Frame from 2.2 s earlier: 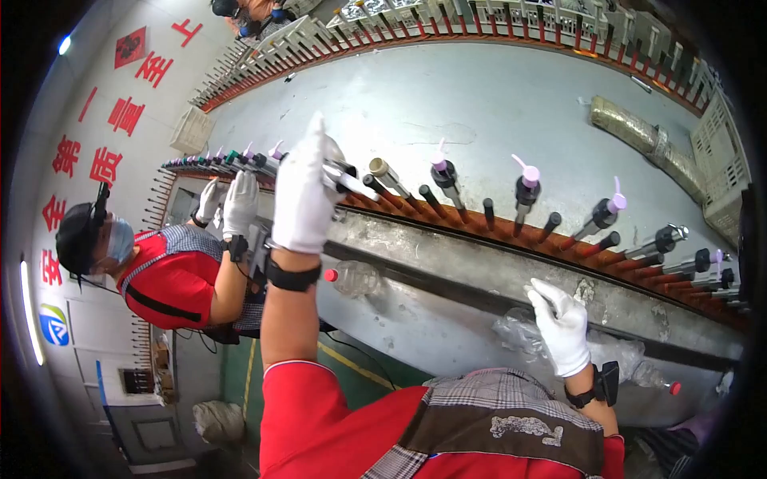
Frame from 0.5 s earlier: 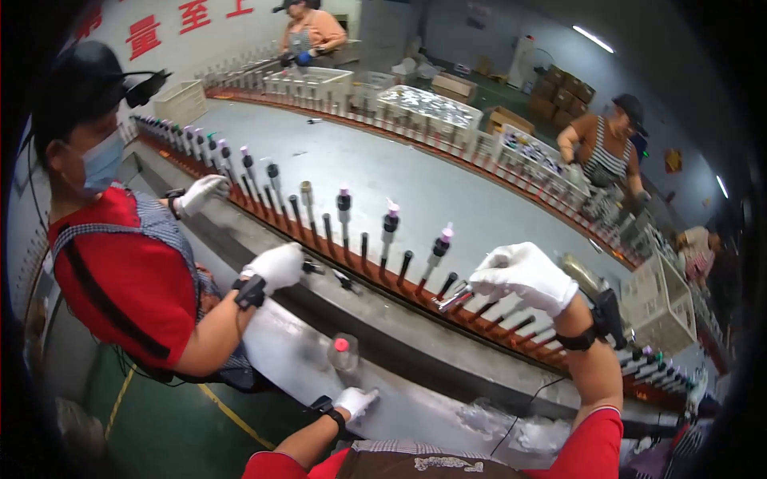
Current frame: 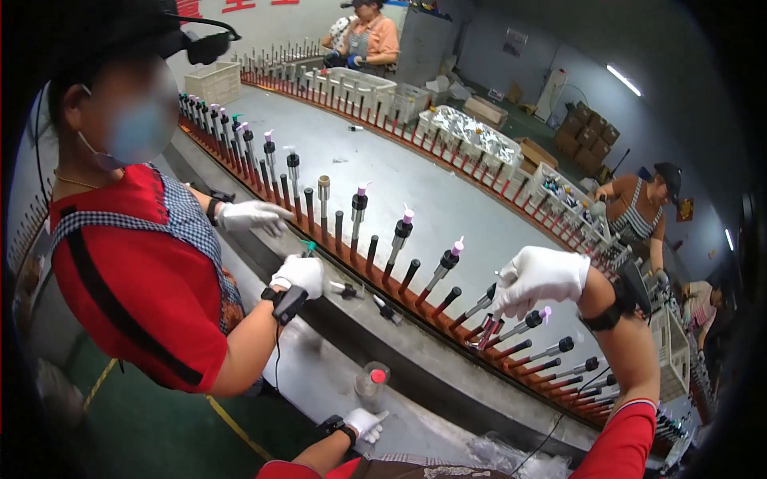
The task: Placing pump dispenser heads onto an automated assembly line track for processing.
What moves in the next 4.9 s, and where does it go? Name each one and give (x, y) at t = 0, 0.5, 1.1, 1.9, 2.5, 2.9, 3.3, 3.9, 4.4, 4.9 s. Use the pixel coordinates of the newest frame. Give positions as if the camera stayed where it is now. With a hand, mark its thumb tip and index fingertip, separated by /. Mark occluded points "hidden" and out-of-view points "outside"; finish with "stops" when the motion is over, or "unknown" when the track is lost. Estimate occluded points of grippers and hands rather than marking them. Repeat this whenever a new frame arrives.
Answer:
left hand: (388, 414)/(379, 430) (388, 420)/(378, 438) (454, 425)/(439, 429) (559, 317)/(551, 317) (581, 376)/(574, 361) (585, 322)/(570, 332) (641, 405)/(634, 397) (650, 425)/(635, 428) (674, 394)/(666, 400) (692, 399)/(686, 406)
right hand: (498, 301)/(500, 302) (495, 215)/(486, 192) (591, 465)/(596, 445) (560, 333)/(559, 338) (608, 389)/(624, 383) (613, 355)/(605, 359) (658, 400)/(663, 402) (673, 429)/(679, 425) (674, 403)/(671, 404) (692, 398)/(686, 404)

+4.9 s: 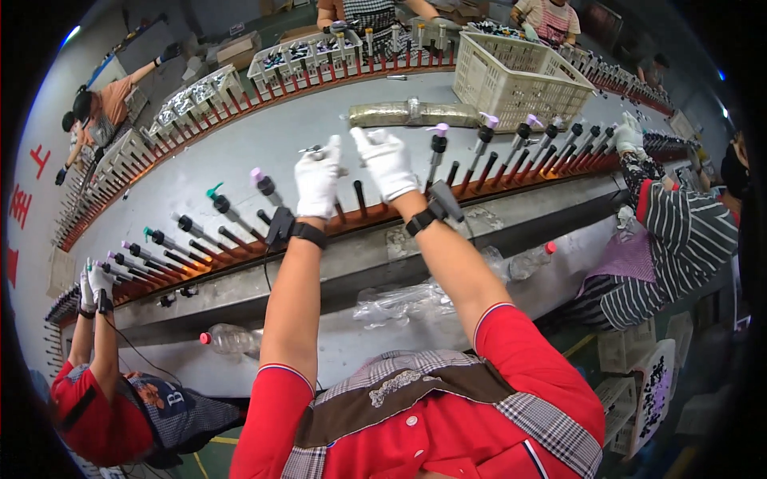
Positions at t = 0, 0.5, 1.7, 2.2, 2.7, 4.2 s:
left hand: (338, 141)/(338, 157) (438, 154)/(421, 157) (507, 141)/(488, 153) (543, 111)/(543, 124) (586, 122)/(577, 124) (559, 140)/(552, 143)
right hand: (353, 135)/(358, 148) (457, 128)/(467, 123) (551, 143)/(549, 145) (553, 118)/(554, 128) (584, 118)/(581, 120) (589, 152)/(586, 148)

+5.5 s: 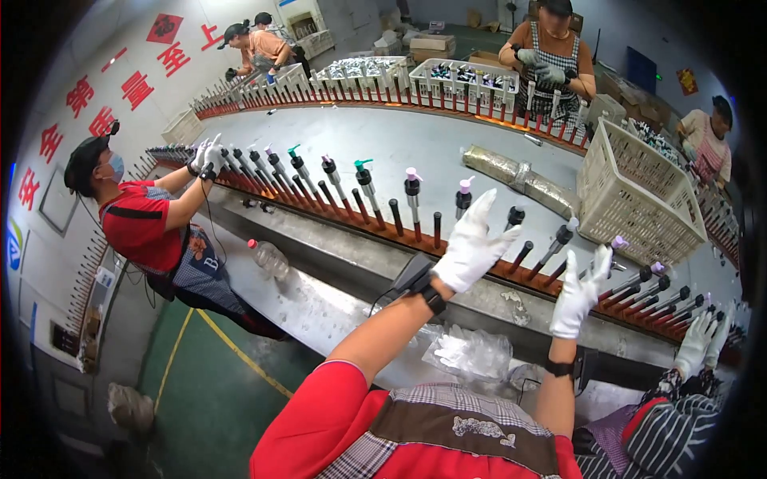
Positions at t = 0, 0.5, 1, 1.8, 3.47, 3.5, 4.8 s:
left hand: (514, 232)/(488, 189) (490, 186)/(485, 199) (545, 233)/(534, 231) (569, 235)/(559, 232) (586, 236)/(577, 240) (584, 231)/(576, 241) (580, 268)/(573, 260)
right hand: (576, 255)/(604, 246) (506, 199)/(514, 202) (567, 237)/(590, 235) (576, 230)/(576, 234) (596, 237)/(596, 244) (595, 233)/(592, 244) (641, 280)/(660, 280)

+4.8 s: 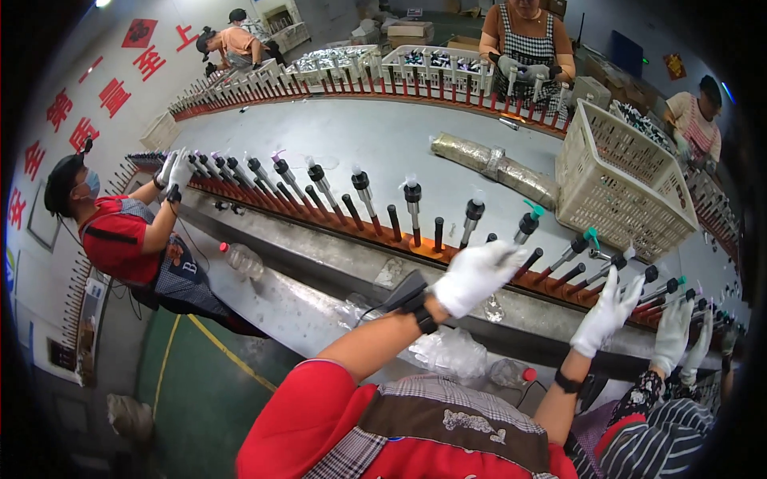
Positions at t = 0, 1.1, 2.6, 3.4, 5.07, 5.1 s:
left hand: (522, 260)/(516, 249) (525, 239)/(506, 224) (461, 250)/(444, 252) (478, 229)/(455, 234) (446, 210)/(431, 225) (440, 220)/(424, 235)
right hand: (611, 272)/(636, 272) (579, 263)/(607, 258) (544, 279)/(553, 270) (559, 273)/(573, 261) (565, 252)/(573, 248) (571, 270)/(581, 262)

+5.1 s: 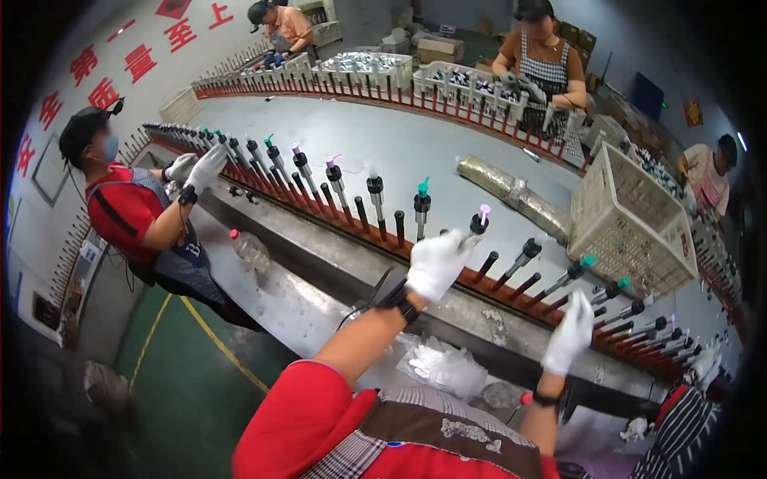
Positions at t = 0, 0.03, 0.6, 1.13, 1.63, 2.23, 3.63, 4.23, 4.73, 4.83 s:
left hand: (481, 238)/(463, 250) (473, 247)/(454, 258) (533, 235)/(520, 247) (519, 248)/(501, 220) (483, 193)/(476, 209) (545, 234)/(537, 237) (533, 263)/(524, 258) (629, 275)/(623, 283) (650, 306)/(647, 294) (643, 287)/(638, 289)
right hand: (577, 291)/(582, 288) (579, 307)/(587, 300) (594, 258)/(588, 267) (578, 285)/(599, 277) (555, 231)/(549, 244) (597, 282)/(611, 274) (600, 303)/(601, 299) (644, 290)/(640, 291) (656, 301)/(658, 299) (643, 291)/(642, 295)

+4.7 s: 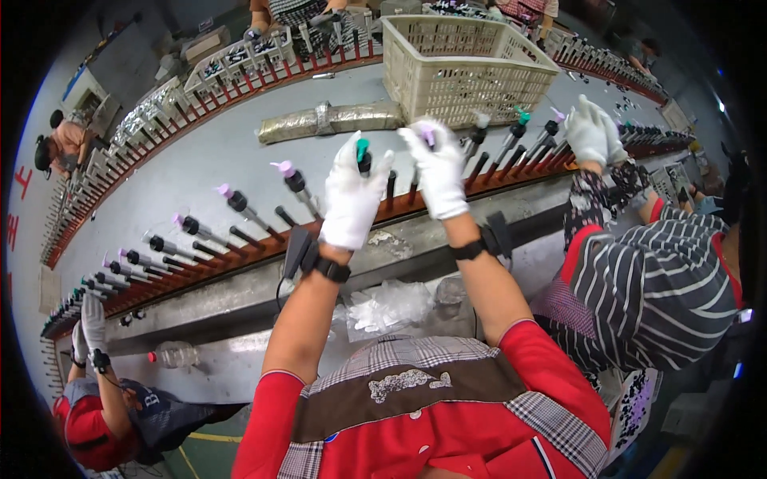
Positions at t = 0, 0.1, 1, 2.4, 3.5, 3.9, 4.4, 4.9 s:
left hand: (381, 153)/(364, 143) (362, 136)/(363, 143) (435, 125)/(435, 138) (510, 170)/(499, 160) (535, 124)/(527, 129) (538, 149)/(529, 153) (531, 117)/(524, 127) (564, 120)/(551, 109)
right hand: (402, 136)/(413, 129) (385, 137)/(391, 142) (452, 111)/(451, 122) (554, 140)/(565, 136) (532, 120)/(533, 124) (573, 148)/(579, 144) (543, 112)/(542, 117) (567, 109)/(568, 107)

